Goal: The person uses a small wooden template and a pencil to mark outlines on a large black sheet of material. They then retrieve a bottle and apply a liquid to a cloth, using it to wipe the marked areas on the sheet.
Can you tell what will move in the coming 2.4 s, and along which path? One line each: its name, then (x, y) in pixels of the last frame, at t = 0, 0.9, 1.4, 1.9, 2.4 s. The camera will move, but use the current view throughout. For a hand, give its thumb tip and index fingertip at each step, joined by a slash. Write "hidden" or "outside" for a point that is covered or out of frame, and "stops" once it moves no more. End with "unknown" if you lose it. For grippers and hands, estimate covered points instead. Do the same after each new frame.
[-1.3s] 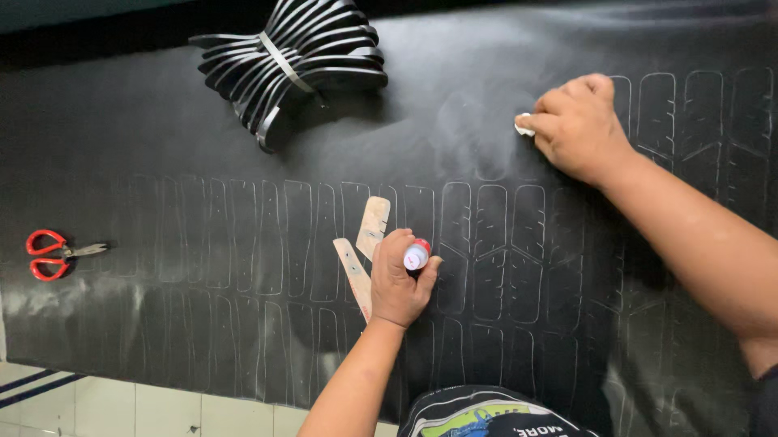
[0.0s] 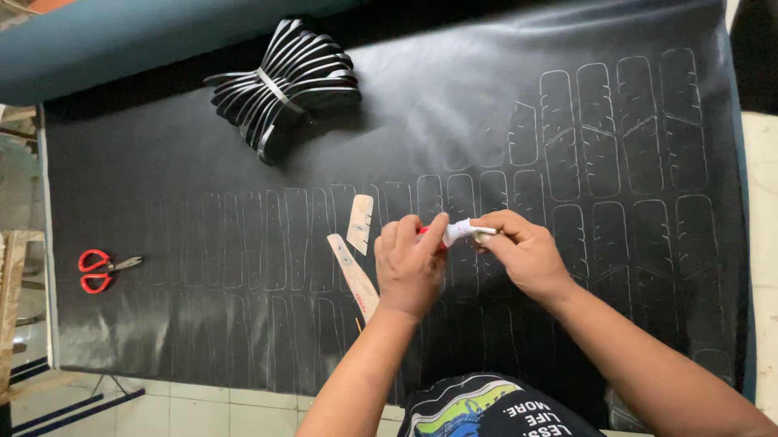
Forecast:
small bottle with red and white top: (447, 233) (413, 243) (413, 248) stops
small white cloth: (483, 232) (538, 116) (539, 115) (532, 111) (522, 131)
left hand: (443, 245)/(446, 215) (433, 249)/(413, 225) (434, 253)/(412, 230) stops
right hand: (484, 239)/(471, 226) (535, 116)/(535, 110) (534, 115)/(533, 116) (522, 120)/(524, 120) (521, 144)/(518, 141)

